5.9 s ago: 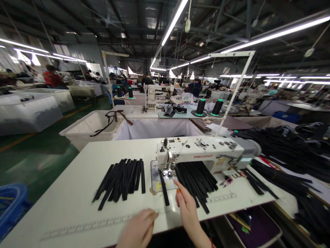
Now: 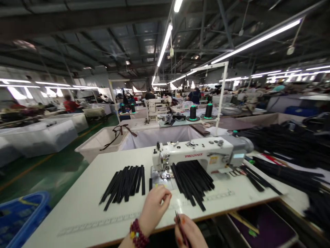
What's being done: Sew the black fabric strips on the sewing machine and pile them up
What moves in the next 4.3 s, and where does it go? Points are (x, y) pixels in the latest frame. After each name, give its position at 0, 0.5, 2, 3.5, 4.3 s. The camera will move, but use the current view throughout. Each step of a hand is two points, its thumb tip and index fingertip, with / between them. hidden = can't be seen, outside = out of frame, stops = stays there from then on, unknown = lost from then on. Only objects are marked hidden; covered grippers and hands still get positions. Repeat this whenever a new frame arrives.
pink thread snips: hidden (177, 215) (230, 179) stops
left hand: (170, 195)/(172, 201) (167, 198)/(169, 205) (157, 177)/(159, 178) stops

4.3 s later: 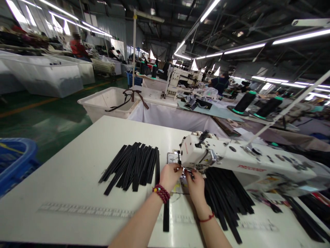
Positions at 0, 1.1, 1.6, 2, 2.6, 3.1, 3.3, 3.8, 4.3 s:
left hand: (181, 169)/(182, 174) (181, 166)/(181, 173) (183, 168)/(182, 169) (189, 192)/(195, 195) (177, 169)/(179, 172) stops
right hand: (187, 170)/(184, 173) (186, 169)/(185, 167) (191, 174)/(189, 175) (196, 194)/(196, 199) (189, 170)/(186, 170) (189, 171)/(187, 170) (189, 171)/(187, 171) (189, 170)/(188, 172) (185, 169)/(183, 168)

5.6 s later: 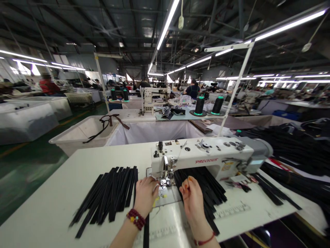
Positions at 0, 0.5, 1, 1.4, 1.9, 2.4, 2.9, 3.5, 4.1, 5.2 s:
black fabric strip: (147, 222) (151, 219) (161, 210) (162, 210) (162, 211) (162, 210) (163, 205) stops
pink thread snips: (240, 185) (240, 185) (240, 185) (240, 185) (240, 185) (240, 185) (240, 185) (236, 184) (167, 188) (251, 193)
left hand: (156, 185)/(159, 184) (152, 216)/(153, 196) (162, 208)/(161, 191) (161, 211)/(163, 193) (162, 212)/(161, 192) (162, 209)/(161, 189) (162, 202)/(168, 198) (151, 197)/(150, 208) (152, 201)/(153, 211) (146, 246)/(152, 241)
right hand: (189, 179)/(188, 180) (177, 194)/(172, 193) (177, 189)/(171, 185) (175, 184)/(172, 186) (171, 184)/(170, 190) (169, 183)/(170, 189) (171, 215)/(169, 217) (243, 190)/(236, 187) (171, 194)/(167, 189) (222, 212)/(215, 201)

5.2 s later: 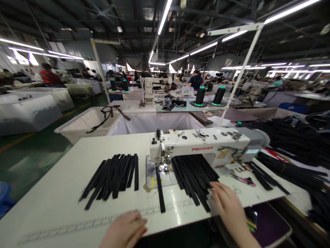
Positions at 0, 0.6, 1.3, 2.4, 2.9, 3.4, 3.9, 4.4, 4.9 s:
black fabric strip: (160, 189) (160, 188) (160, 182) (157, 170) (143, 170) (139, 169) stops
black fabric strip: hidden hidden hidden hidden (199, 185) (200, 188) (160, 195) (160, 187) (160, 185)
black fabric strip: hidden hidden hidden hidden hidden (197, 183) (190, 186) stops
left hand: (144, 217)/(150, 214) (155, 190)/(160, 179) (155, 183)/(158, 173) (151, 173)/(156, 170) (144, 174)/(148, 171) (155, 187)/(160, 180) (149, 188)/(157, 179) (153, 182)/(159, 174) (154, 180)/(159, 173)
right hand: (213, 193)/(208, 184) (162, 230)/(163, 212) (163, 201)/(160, 193) (166, 183)/(163, 180) (209, 198)/(207, 197) (211, 197)/(208, 192) (165, 217)/(161, 219) (165, 202)/(161, 203) (163, 202)/(160, 201)

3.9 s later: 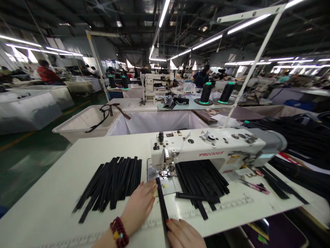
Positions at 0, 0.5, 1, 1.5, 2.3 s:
black fabric strip: (162, 205) (163, 196) (162, 194) (163, 195) (160, 181)
left hand: (150, 197)/(159, 187) (155, 190)/(161, 180) (156, 188)/(161, 179) (156, 196)/(163, 186) (155, 187)/(160, 178)
right hand: (169, 235)/(164, 236) (169, 217)/(164, 217) (167, 217)/(163, 216) (163, 220)/(164, 214) (163, 189)/(159, 186)

